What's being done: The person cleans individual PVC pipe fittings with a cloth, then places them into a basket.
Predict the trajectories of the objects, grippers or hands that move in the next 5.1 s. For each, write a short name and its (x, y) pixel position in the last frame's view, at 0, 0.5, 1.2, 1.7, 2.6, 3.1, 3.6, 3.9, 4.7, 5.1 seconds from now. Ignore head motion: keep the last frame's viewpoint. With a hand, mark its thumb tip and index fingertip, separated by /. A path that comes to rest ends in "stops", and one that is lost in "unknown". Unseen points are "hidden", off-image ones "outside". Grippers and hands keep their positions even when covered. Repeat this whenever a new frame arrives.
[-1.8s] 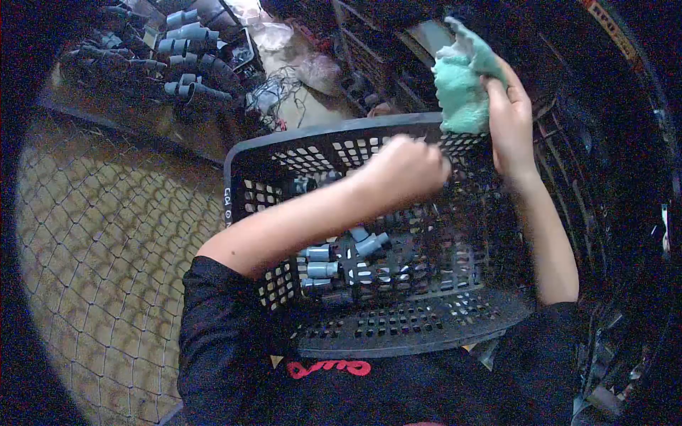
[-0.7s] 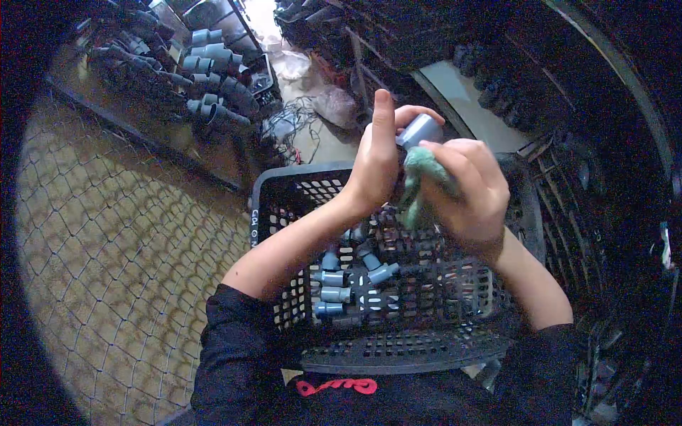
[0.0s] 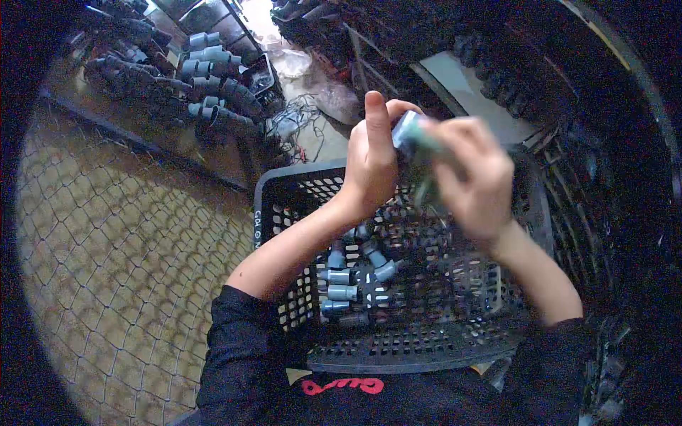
green cloth: (430, 158) (436, 154) (442, 160) (417, 160) (458, 139) (440, 132) (446, 129) (440, 135) (437, 130) (431, 130)
gray PVC pipe fitting: (406, 132) (412, 136) (416, 128) (423, 126) (435, 124) (421, 124) (435, 144) (430, 140) (419, 123) (427, 143)
left hand: (368, 94)/(424, 123) (388, 102)/(421, 124) (442, 162)/(427, 103) (441, 192)/(408, 124) (444, 167)/(430, 99) (421, 158)/(420, 93) (428, 176)/(437, 110) (428, 169)/(427, 110) (428, 156)/(423, 88) (429, 172)/(442, 88)
right hand: (440, 153)/(431, 120) (443, 160)/(438, 123) (429, 166)/(434, 125) (432, 171)/(419, 142) (445, 159)/(446, 108) (458, 147)/(447, 124) (462, 143)/(454, 123) (451, 151)/(445, 129) (448, 149)/(446, 126) (451, 158)/(440, 130)

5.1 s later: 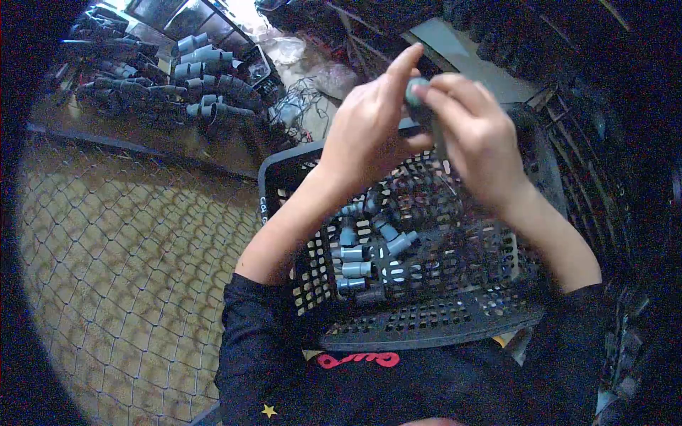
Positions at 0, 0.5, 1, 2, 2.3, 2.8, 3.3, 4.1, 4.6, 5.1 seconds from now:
green cloth: (418, 93) (443, 119) (437, 77) (449, 106) (429, 90) (427, 87) (466, 127) (458, 148) (433, 99) (450, 84)
gray PVC pipe fitting: (417, 108) (427, 111) (426, 86) (418, 110) (417, 92) (407, 95) (401, 86) (416, 105) (394, 80) (421, 20)
left hand: (425, 137)/(421, 48) (423, 140)/(429, 46) (439, 125)/(412, 56) (432, 131)/(418, 71) (440, 127)/(411, 70) (432, 127)/(403, 77) (430, 110)/(382, 70) (439, 134)/(397, 81) (384, 60)/(394, 90) (438, 15)/(420, 29)
right hand: (443, 120)/(427, 91) (429, 126)/(434, 83) (448, 104)/(448, 66) (433, 118)/(433, 81) (433, 113)/(430, 91) (428, 117)/(421, 92) (460, 66)/(440, 63) (436, 82)/(422, 96) (442, 96)/(424, 64) (455, 102)/(454, 99)

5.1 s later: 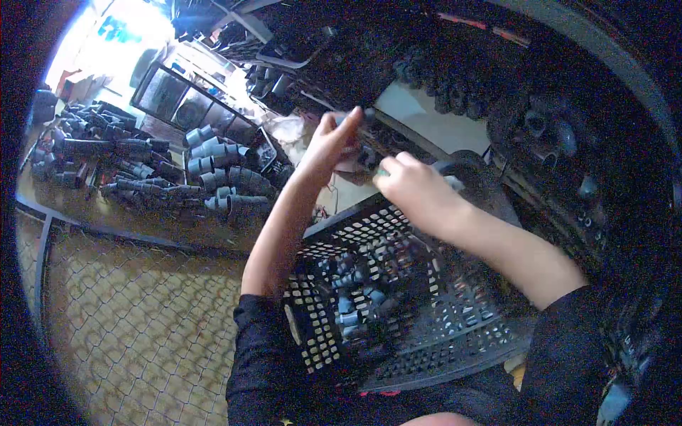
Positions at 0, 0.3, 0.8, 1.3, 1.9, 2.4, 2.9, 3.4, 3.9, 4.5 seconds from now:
green cloth: (384, 174) (383, 168) (383, 159) (382, 148) (359, 207) (338, 186) (321, 184) (294, 206) (343, 193) (345, 181)
gray PVC pipe fitting: (350, 116) (382, 87) (388, 82) hidden hidden hidden hidden hidden hidden hidden
gray PVC pipe fitting: hidden hidden hidden hidden hidden hidden hidden (348, 206) (362, 169) (378, 194)
left hand: (359, 109)/(355, 122) (398, 88)/(385, 84) (400, 85)/(390, 81) (354, 82)/(386, 92) (327, 212)/(327, 194) (333, 200)/(328, 177) (320, 193)/(322, 179) (305, 222)/(279, 194) (352, 220)/(353, 199) (341, 206)/(351, 175)
right hand: (392, 189)/(391, 186) (394, 190)/(386, 185) (394, 192)/(393, 183) (391, 139)/(373, 121) (370, 193)/(363, 184) (359, 211)/(370, 194) (422, 249)/(423, 238) (355, 233)/(347, 223) (368, 190)/(358, 169) (371, 172)/(366, 199)

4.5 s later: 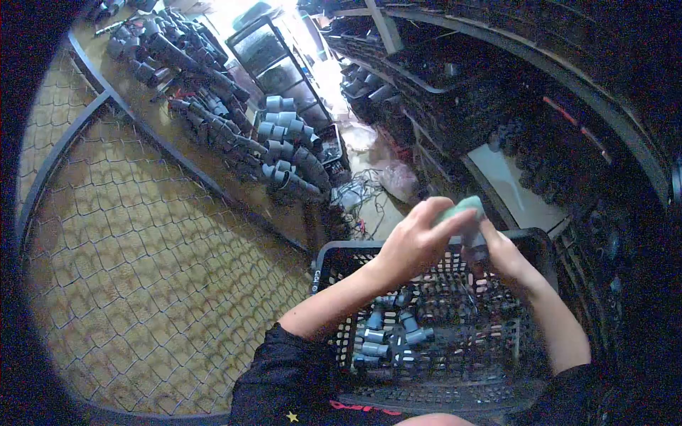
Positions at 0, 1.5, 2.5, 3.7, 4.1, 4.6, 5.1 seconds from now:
green cloth: (462, 211) (480, 249) (479, 245) (464, 217) (464, 221) (460, 222) (471, 235)
left hand: (444, 230)/(474, 209) (457, 271)/(486, 260) (461, 268)/(484, 255) (448, 239)/(469, 221) (451, 243)/(471, 229) (446, 244)/(472, 230) (457, 254)/(478, 245)
right hand: (481, 213)/(459, 234) (499, 204)/(475, 218) (485, 208)/(471, 229) (487, 207)/(472, 205) (485, 204)/(470, 217) (480, 210)/(474, 212) (484, 204)/(463, 215)

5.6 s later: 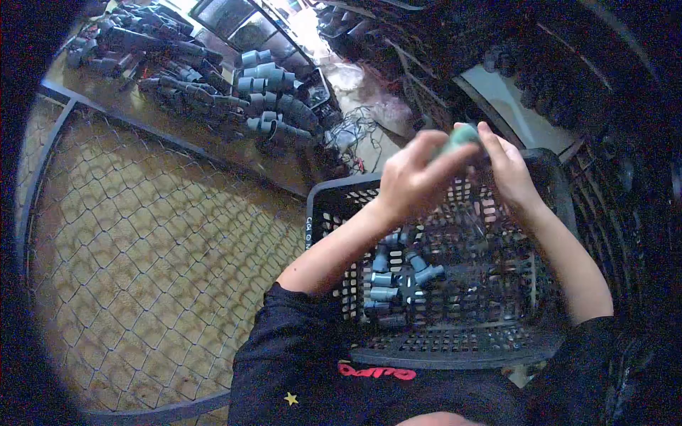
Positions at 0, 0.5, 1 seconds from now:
green cloth: (459, 140) (461, 144) (468, 129)
gray PVC pipe fitting: (473, 140) (471, 149) (447, 112)
left hand: (445, 163)/(470, 147) (450, 167)/(468, 140) (454, 148)/(467, 119)
right hand: (483, 125)/(459, 134) (475, 122)/(451, 129) (454, 101)/(446, 115)

